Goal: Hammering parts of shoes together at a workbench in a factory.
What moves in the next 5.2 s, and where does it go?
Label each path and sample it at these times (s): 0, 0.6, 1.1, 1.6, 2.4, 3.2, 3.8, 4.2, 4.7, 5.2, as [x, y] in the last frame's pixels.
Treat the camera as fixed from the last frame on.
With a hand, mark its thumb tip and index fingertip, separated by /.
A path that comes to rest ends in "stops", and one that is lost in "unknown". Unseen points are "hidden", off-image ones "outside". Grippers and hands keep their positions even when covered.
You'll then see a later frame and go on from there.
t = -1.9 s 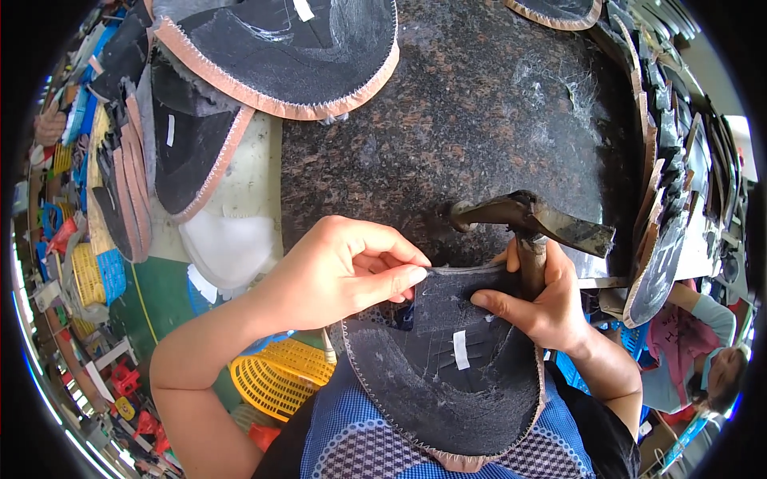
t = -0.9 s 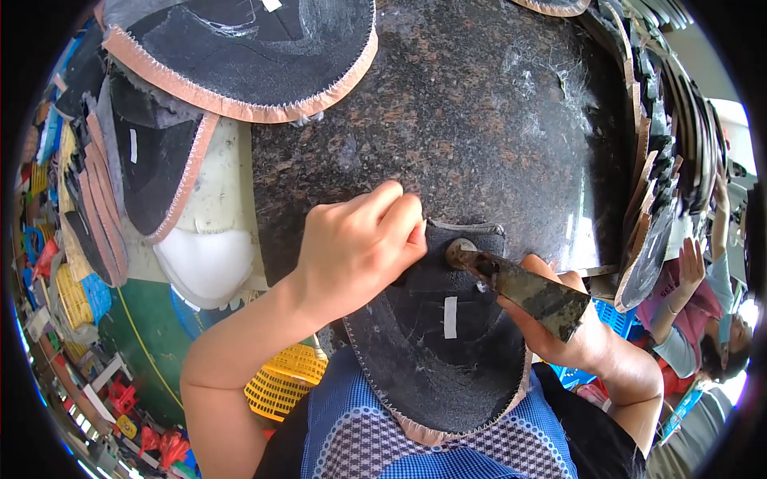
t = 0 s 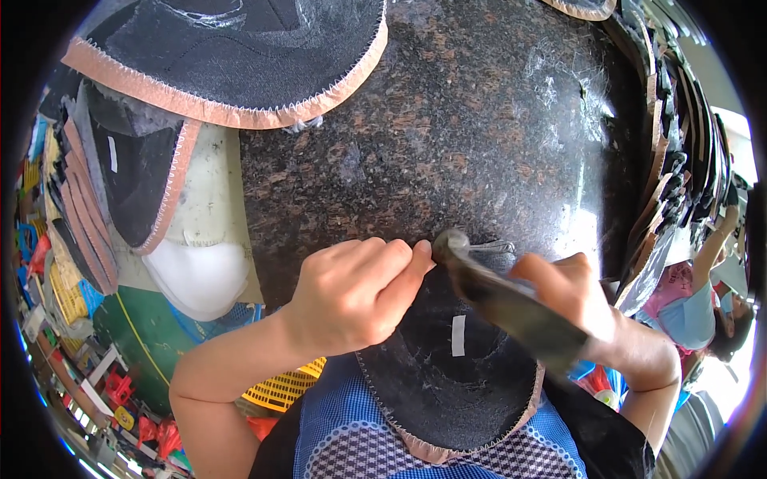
metal cobbler's hammer: [509, 302] [533, 263] [540, 235] [612, 217] [628, 201] hidden [683, 139] [719, 247] [724, 229] [580, 291]
black shoe upper with pink trim: [454, 347] [455, 348] [455, 344] [589, 73] outside stops
black shoe upper with pink trim: [240, 38] [240, 38] [240, 38] [240, 38] outside [369, 121] [451, 206] [519, 236] [517, 306] [437, 332]
left hand: [413, 266]/[422, 254] [412, 267]/[415, 261] [421, 277]/[410, 229] unknown
right hand: [506, 302]/[519, 281] [500, 312]/[520, 281] [529, 263]/[535, 263] [596, 234]/[581, 244] [603, 232]/[600, 226] outside [581, 199]/[634, 174] [626, 283]/[676, 268] [701, 264]/[681, 219] [525, 343]/[546, 284]

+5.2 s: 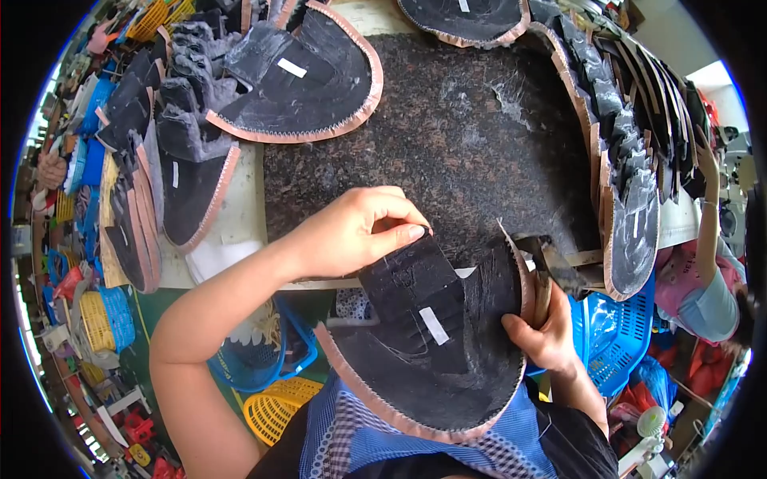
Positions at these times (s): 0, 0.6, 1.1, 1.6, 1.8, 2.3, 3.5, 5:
metal cobbler's hammer: [549, 263] [487, 290] [483, 327] [492, 288] [492, 271] [499, 270] [509, 253] [460, 311]
black shoe upper with pink trim: [431, 335] [409, 331] [409, 333] [410, 331] [413, 333] [415, 335] [419, 336] [410, 336]
left hand: [421, 237]/[420, 235] [417, 241]/[425, 221] [424, 245]/[424, 241] [408, 239]/[418, 221] [399, 243]/[415, 226] [401, 246]/[409, 229] [383, 252]/[390, 240] [405, 233]/[409, 225]
right hand: [504, 322]/[516, 266] [483, 313]/[486, 279] [475, 332]/[484, 307] [479, 297]/[486, 281] [480, 276]/[492, 257] [473, 275]/[490, 257] [478, 283]/[505, 250] [472, 312]/[484, 288]

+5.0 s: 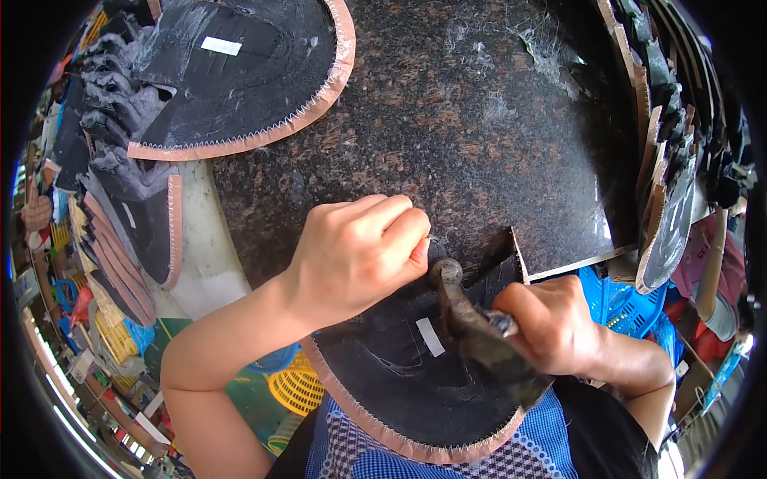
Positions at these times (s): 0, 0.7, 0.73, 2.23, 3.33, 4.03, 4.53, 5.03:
metal cobbler's hammer: [482, 335] [513, 289] [519, 290] [474, 309] [458, 312] [437, 311] [437, 309] [430, 326]
left hand: [410, 241]/[415, 235] [404, 261]/[415, 247] [405, 262]/[416, 247] [368, 281]/[374, 256] [352, 288]/[354, 268] [352, 284]/[343, 271] [352, 286]/[345, 273] [363, 295]/[355, 293]
right hand: [495, 333]/[510, 312] [500, 297]/[515, 275] [501, 296]/[516, 273] [475, 310]/[486, 290] [453, 307]/[460, 283] [443, 298]/[442, 280] [444, 298]/[440, 279] [433, 313]/[435, 299]

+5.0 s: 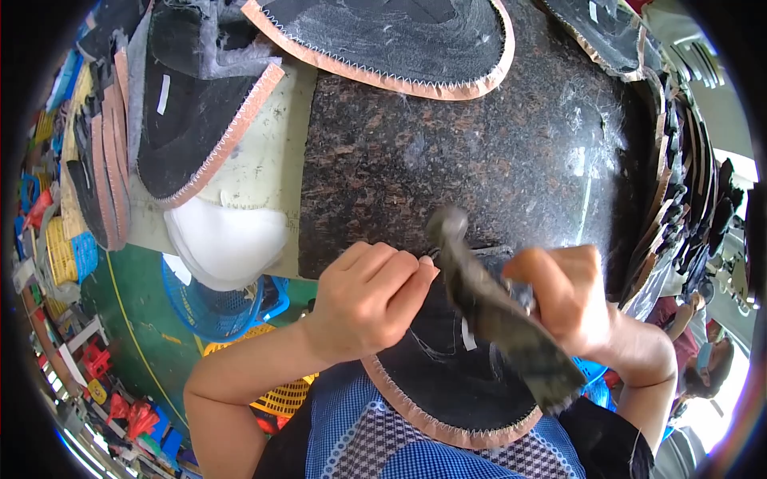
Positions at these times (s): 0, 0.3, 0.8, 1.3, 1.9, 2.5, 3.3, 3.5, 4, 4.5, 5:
metal cobbler's hammer: [497, 314] [629, 196] [613, 228] [614, 232] [683, 226] [576, 307] [539, 311] [566, 290] [564, 290] [542, 290] [544, 289]
black shoe upper with pink trim: [458, 347] [474, 342] [605, 26] stops
black shoe upper with pink trim: [389, 26] [389, 26] [389, 26] outside [560, 224] [440, 335] [452, 350] [451, 350] [453, 352] [458, 355] [458, 344]
left hand: [420, 276]/[419, 271] [449, 297]/[450, 258] outside outside [672, 122]/[656, 21] [483, 244]/[486, 234] [465, 248]/[482, 231] [465, 253]/[483, 240] [457, 262]/[476, 249] [451, 263]/[476, 254] [444, 258]/[466, 245]
right hand: [495, 304]/[515, 288] [604, 222]/[597, 247] [603, 243]/[591, 255] [597, 246]/[591, 256] [683, 278]/[638, 231] [539, 323]/[555, 301] [534, 307]/[547, 289] [537, 311]/[555, 285] [541, 296]/[555, 280] [540, 296]/[557, 275] [542, 282]/[560, 267]

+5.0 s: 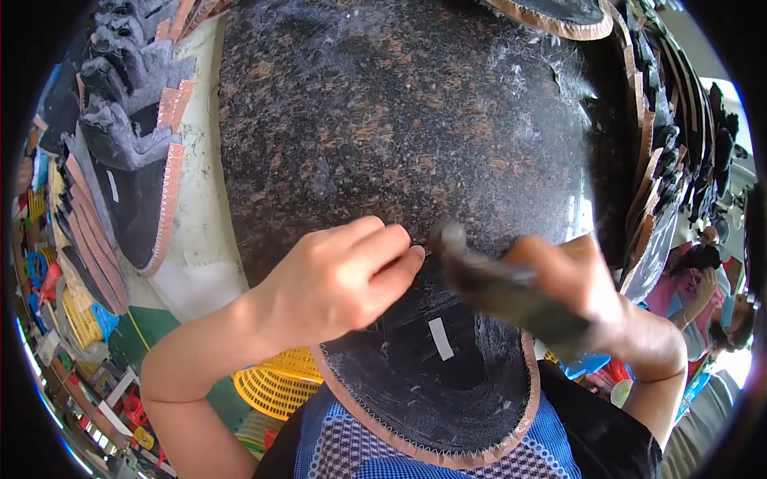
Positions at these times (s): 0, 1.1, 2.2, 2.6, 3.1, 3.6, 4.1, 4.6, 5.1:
metal cobbler's hammer: [506, 293] [461, 315] [457, 313] [443, 324] [615, 182] [591, 213] [610, 213] [580, 83] [595, 167]
black shoe upper with pink trim: [437, 351] [434, 357] [438, 360] [440, 364] [451, 351] outside outside stops
black shoe upper with pink trim: [132, 192] [132, 192] [132, 192] [132, 192] [132, 192] [132, 192] [140, 175] [133, 32] [431, 339]
left hand: [389, 278]/[407, 262] [357, 292]/[367, 275] [364, 296]/[363, 277] [376, 303]/[376, 294] [408, 329]/[396, 295] outside [148, 55]/[174, 11] unknown
right hand: [504, 285]/[521, 266] [464, 312]/[475, 293] [461, 303]/[459, 283] [449, 316]/[462, 303] [604, 206]/[593, 240] [572, 233]/[564, 244] [594, 239]/[585, 235] [600, 150]/[546, 131] [614, 240]/[562, 192]

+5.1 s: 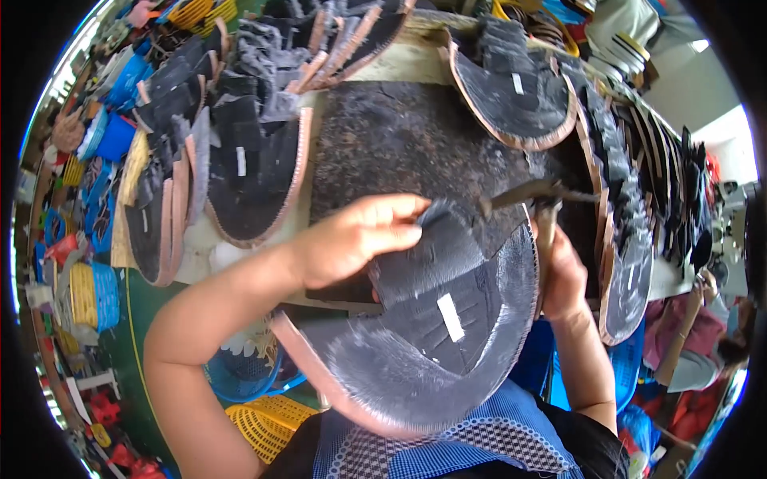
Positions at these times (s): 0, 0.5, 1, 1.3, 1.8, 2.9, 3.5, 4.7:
metal cobbler's hammer: [543, 201] [545, 225] [598, 295] [505, 322] [507, 315] [495, 319] [514, 293] [480, 291]
black shoe upper with pink trim: [437, 329] [444, 356] [438, 373] [438, 376] [440, 380] [443, 384] [445, 367] [455, 368]
left hand: [424, 232]/[449, 214] [475, 230]/[491, 227] [440, 274]/[447, 268] [442, 277]/[448, 268] [434, 286]/[445, 272] [423, 298]/[434, 282] [427, 278]/[437, 264] [403, 294]/[407, 274]
right hand: [563, 244]/[526, 223] [550, 288]/[513, 248] [571, 314]/[562, 311] [501, 335]/[501, 323] [497, 319]/[507, 305] [493, 313]/[505, 300] [504, 307]/[511, 286] [473, 300]/[482, 281]

